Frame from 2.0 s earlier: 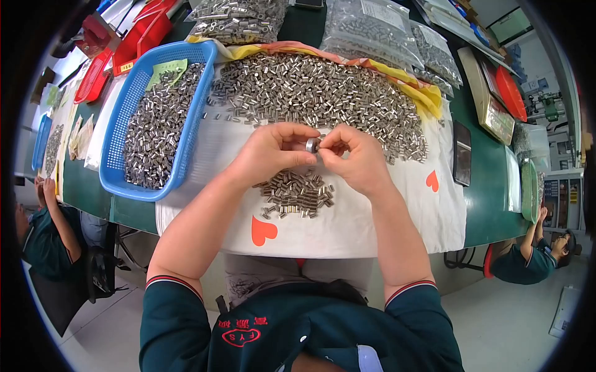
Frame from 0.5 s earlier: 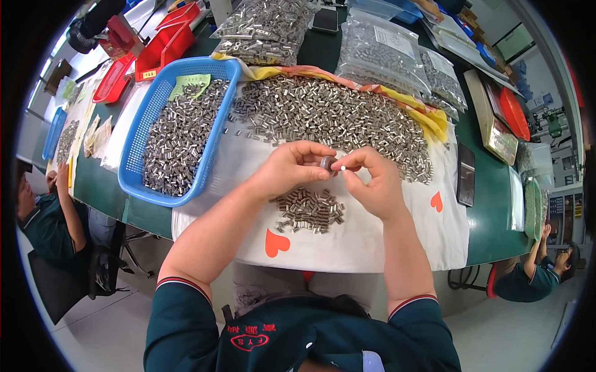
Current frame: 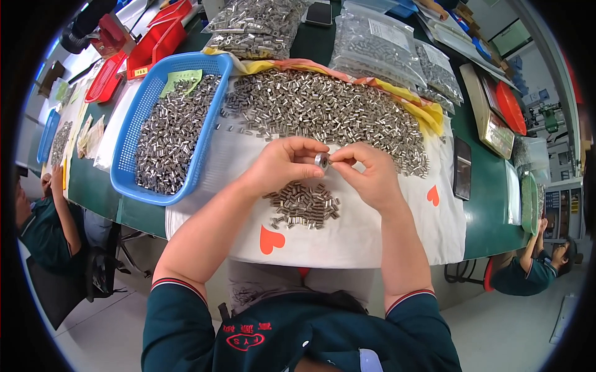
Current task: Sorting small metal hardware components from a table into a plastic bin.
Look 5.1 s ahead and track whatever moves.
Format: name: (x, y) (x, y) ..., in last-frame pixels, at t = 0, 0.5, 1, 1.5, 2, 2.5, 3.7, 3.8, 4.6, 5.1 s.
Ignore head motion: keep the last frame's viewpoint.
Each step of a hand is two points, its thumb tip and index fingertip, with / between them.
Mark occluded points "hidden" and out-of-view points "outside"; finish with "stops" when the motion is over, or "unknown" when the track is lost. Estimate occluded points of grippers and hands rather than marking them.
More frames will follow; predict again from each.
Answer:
round steel ring gauge: (321, 161) (318, 160) (327, 181) (321, 160) (319, 160) (329, 194) (321, 161) (320, 162) (326, 166) (324, 160)
left hand: (319, 172)/(326, 152) (320, 172)/(321, 151) (323, 195)/(329, 174) (321, 170)/(324, 150) (320, 171)/(320, 152) (324, 208)/(333, 186) (320, 173)/(321, 153) (321, 174)/(323, 154) (327, 182)/(331, 161) (324, 171)/(326, 152)
right hand: (337, 166)/(337, 160) (330, 166)/(330, 162) (350, 154)/(352, 149) (337, 162)/(337, 159) (331, 167)/(332, 162) (350, 152)/(350, 147) (334, 167)/(337, 163) (334, 168)/(337, 164) (351, 155)/(353, 152) (333, 166)/(333, 160)

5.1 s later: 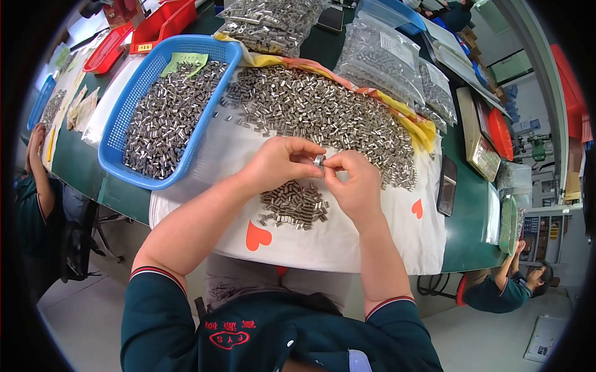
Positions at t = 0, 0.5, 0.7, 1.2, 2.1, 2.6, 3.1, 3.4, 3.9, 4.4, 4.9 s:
round steel ring gauge: (319, 162) (321, 178) (321, 197) (316, 162) (320, 180) (318, 166) (316, 162) (315, 164) (318, 172) (322, 189) (316, 159)
left hand: (318, 173)/(322, 154) (320, 190)/(325, 169) (318, 209)/(326, 186) (316, 175)/(322, 156) (318, 194)/(324, 174) (317, 178)/(324, 159) (315, 174)/(319, 155) (314, 176)/(317, 157) (319, 184)/(324, 163) (319, 204)/(328, 183) (316, 171)/(319, 152)
right hand: (328, 169)/(329, 163) (343, 165)/(344, 160) (346, 155)/(346, 152) (342, 160)/(341, 158) (339, 168)/(340, 162) (338, 162)/(338, 157) (328, 168)/(328, 163) (326, 170)/(327, 164) (328, 173)/(331, 167) (339, 152)/(341, 148) (330, 166)/(329, 160)

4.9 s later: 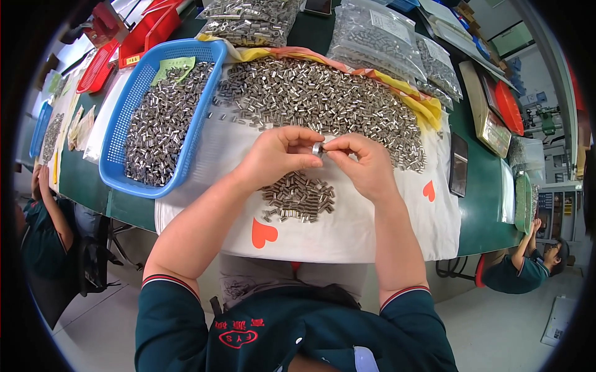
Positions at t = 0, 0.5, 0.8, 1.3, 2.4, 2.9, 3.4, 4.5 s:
round steel ring gauge: (317, 149) (317, 153) (323, 170) (321, 175) (319, 166) (324, 172) (320, 151) (323, 170)
left hand: (318, 161)/(319, 141) (319, 166)/(321, 146) (321, 185)/(326, 162) (321, 190)/(327, 169) (320, 178)/(326, 159) (322, 187)/(329, 166) (322, 164)/(326, 144) (321, 181)/(327, 161)
right hand: (331, 155)/(330, 148) (331, 160)/(332, 154) (356, 146)/(356, 141) (347, 146)/(349, 143) (335, 160)/(335, 155) (345, 139)/(347, 138) (344, 145)/(345, 143) (343, 155)/(345, 150)

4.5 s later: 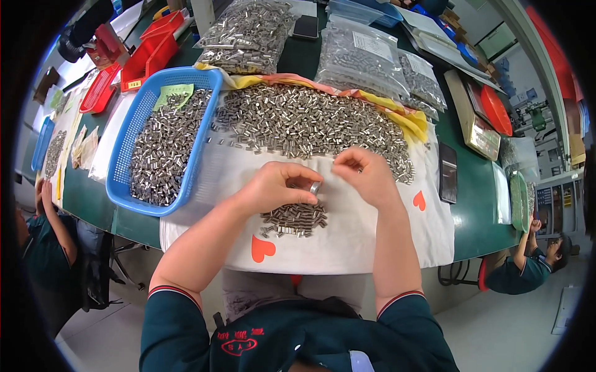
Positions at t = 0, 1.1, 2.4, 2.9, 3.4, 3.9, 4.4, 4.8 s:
round steel ring gauge: (315, 189) (310, 171) (310, 170) (313, 186) (268, 160) (253, 181) stops
small batch of metal sleeves: (294, 218) (294, 218) (294, 218) (294, 218) (282, 218) (273, 227) stops
fistful of metal sleeves: hidden hidden hidden hidden hidden (297, 219) (301, 222) (307, 207)
left hand: (313, 199)/(319, 180) (309, 182)/(311, 165) (310, 182)/(311, 164) (312, 197)/(317, 178) (270, 180)/(271, 153) (258, 190)/(254, 175) (257, 198)/(250, 184) (250, 218)/(245, 202)
right hand: (333, 174)/(335, 169) (319, 176)/(319, 172) (319, 178)/(320, 173) (322, 191)/(326, 181) (285, 223)/(281, 189) (290, 230)/(288, 214) (289, 226)/(295, 220) (287, 207)/(300, 205)

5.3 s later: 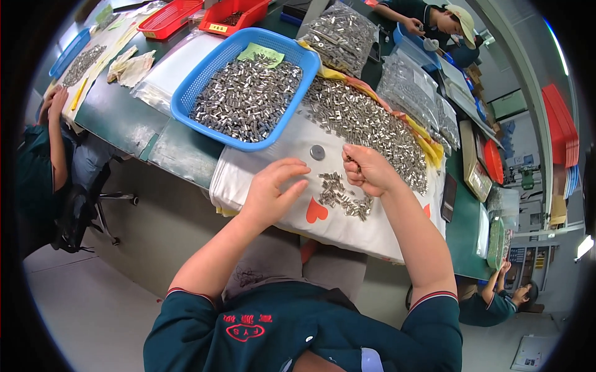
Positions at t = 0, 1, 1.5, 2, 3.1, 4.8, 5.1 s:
small batch of metal sleeves: (343, 196) (343, 196) (351, 201) (349, 214) (334, 250) (339, 253) (343, 253)
left hand: (304, 184)/(306, 171) (294, 193)/(297, 184) (313, 243)/(321, 249) (317, 221)/(336, 230) (335, 230)/(347, 240) (340, 232)/(352, 243) (344, 235)/(356, 244)
right hand: (345, 143)/(347, 158) (351, 129)/(347, 127) (319, 192)/(324, 179) (319, 217)/(321, 206) (340, 212)/(342, 198) (357, 214)/(356, 201) (360, 224)/(362, 213)

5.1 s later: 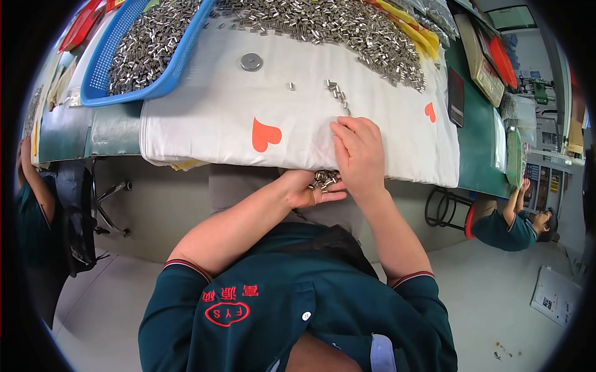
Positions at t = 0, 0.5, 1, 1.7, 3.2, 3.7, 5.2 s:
small batch of metal sleeves: (324, 179) (324, 180) (320, 185) (329, 183) (311, 183) (290, 200) hidden
left hand: (326, 154)/(344, 163) (327, 154)/(343, 161) (329, 157)/(348, 168) (332, 159)/(349, 165) (310, 161)/(326, 164) (287, 174)/(299, 175) (258, 72)/(267, 56)
right hand: (338, 138)/(337, 124) (337, 151)/(337, 135) (327, 195)/(319, 183) (339, 149)/(339, 132) (311, 154)/(301, 142) (316, 206)/(310, 198) (407, 66)/(419, 60)

